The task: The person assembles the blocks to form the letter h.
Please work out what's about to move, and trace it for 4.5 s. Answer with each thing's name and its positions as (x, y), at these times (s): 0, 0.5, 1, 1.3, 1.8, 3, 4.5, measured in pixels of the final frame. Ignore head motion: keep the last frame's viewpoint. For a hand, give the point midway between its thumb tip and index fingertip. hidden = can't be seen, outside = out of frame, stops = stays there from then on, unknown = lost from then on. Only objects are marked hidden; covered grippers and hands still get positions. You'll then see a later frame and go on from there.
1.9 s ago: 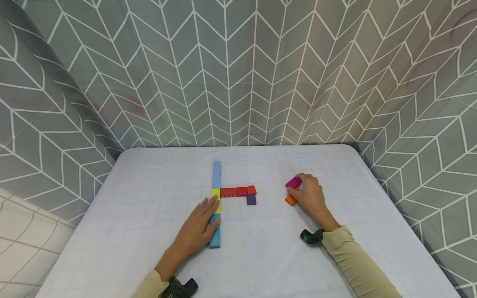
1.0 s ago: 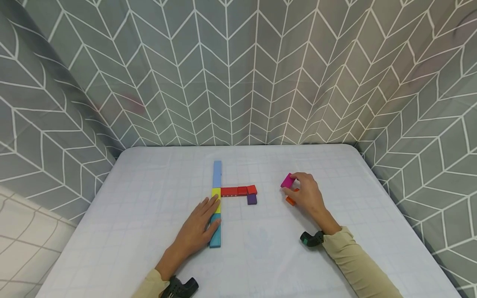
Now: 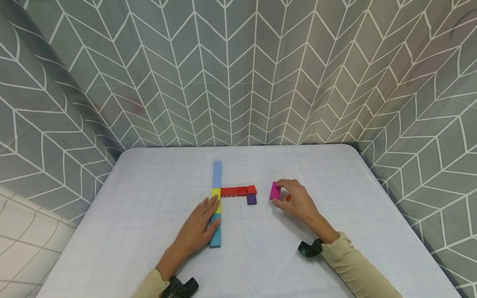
magenta rectangular block: (276, 191) (270, 196) (261, 206) (259, 209) (255, 214) stops
right hand: (274, 195) (268, 199) (259, 209) (256, 213) (252, 218) (252, 218) (278, 201)

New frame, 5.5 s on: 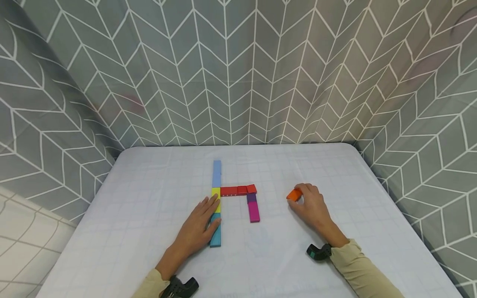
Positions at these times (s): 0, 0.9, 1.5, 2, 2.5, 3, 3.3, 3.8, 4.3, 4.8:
orange rectangular block: (294, 195) (289, 196) (284, 198) (279, 202) (274, 207) (266, 212) (262, 219) (259, 227) (259, 232) (258, 233)
right hand: (292, 197) (287, 199) (282, 201) (277, 204) (271, 209) (263, 217) (259, 224) (255, 233) (255, 239) (255, 240)

